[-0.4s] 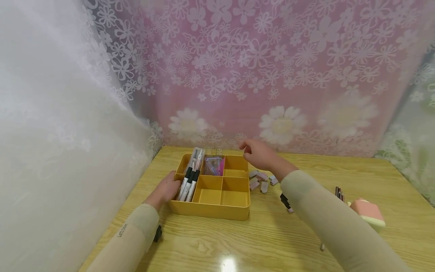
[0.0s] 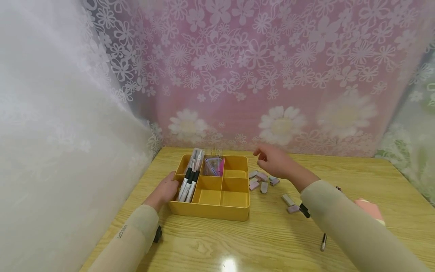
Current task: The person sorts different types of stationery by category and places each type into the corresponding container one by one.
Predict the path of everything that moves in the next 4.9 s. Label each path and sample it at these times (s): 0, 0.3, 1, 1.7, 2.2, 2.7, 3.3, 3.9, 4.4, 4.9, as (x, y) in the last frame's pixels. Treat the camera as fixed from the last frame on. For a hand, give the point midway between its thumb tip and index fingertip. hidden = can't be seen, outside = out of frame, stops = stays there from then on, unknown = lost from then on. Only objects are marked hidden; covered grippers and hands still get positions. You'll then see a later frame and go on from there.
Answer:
pink and cream pencil sharpener: (370, 210) (370, 210) (370, 210) hidden hidden hidden (251, 184) (206, 184) (203, 194) (207, 194)
right hand: (259, 158) (272, 166) (318, 195) (354, 220) (353, 219) unknown

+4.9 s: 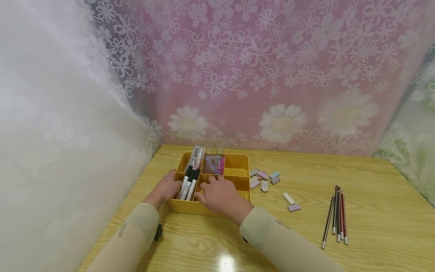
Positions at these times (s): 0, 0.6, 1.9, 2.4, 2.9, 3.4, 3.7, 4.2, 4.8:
red pencil: (345, 218) (345, 218) (345, 218) (351, 217) (354, 217) (314, 196) (283, 169) (254, 148) (232, 155)
right hand: (203, 191) (220, 184) unknown

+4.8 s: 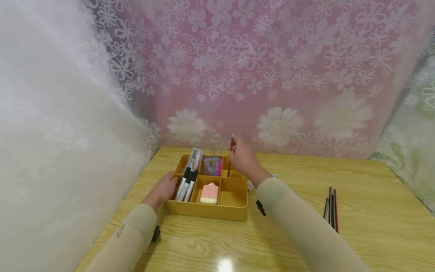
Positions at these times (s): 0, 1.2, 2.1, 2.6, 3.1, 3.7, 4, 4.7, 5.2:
red pencil: (336, 212) (336, 212) (336, 212) (336, 212) (336, 212) (342, 215) (345, 219) (320, 194) (284, 173)
right hand: (237, 146) (240, 153) (298, 165) (331, 181) (343, 198) (345, 208) (344, 207) (318, 179) (287, 160)

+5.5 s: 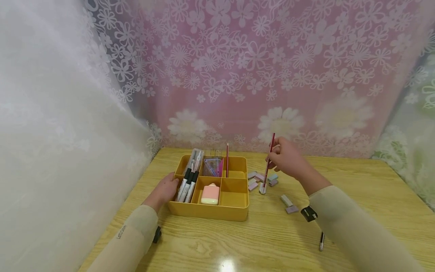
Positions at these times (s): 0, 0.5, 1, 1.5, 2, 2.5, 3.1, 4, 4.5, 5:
red pencil: (268, 162) (251, 148) (237, 154) (231, 158) stops
black pencil: (334, 216) (334, 216) (334, 216) (334, 216) (334, 216) (334, 216) (334, 216) (334, 216) (334, 221) (342, 222)
right hand: (272, 150) (256, 139) (242, 145) (238, 150) (241, 151) (257, 156) (283, 173) (335, 196) (341, 207) (342, 208)

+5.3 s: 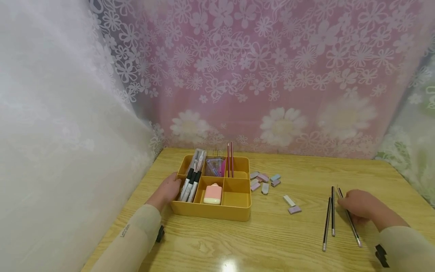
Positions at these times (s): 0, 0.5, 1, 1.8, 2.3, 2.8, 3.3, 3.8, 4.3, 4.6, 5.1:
black pencil: (349, 217) (323, 195) (288, 171) (245, 150) (239, 157) (237, 160) stops
right hand: (346, 204) (323, 185) (291, 161) (251, 143) (245, 150) (244, 151) (249, 151) (274, 164) (308, 187) (327, 195) (338, 206)

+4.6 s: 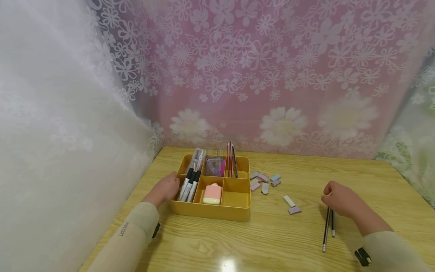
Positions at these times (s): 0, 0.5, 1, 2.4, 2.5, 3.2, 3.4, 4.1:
black pencil: (333, 221) (333, 212) (338, 213) (267, 160) (263, 155) (246, 154) (244, 158) (242, 159)
right hand: (327, 196) (338, 207) (341, 209) (273, 161) (269, 157) (252, 154) (251, 156) (269, 164)

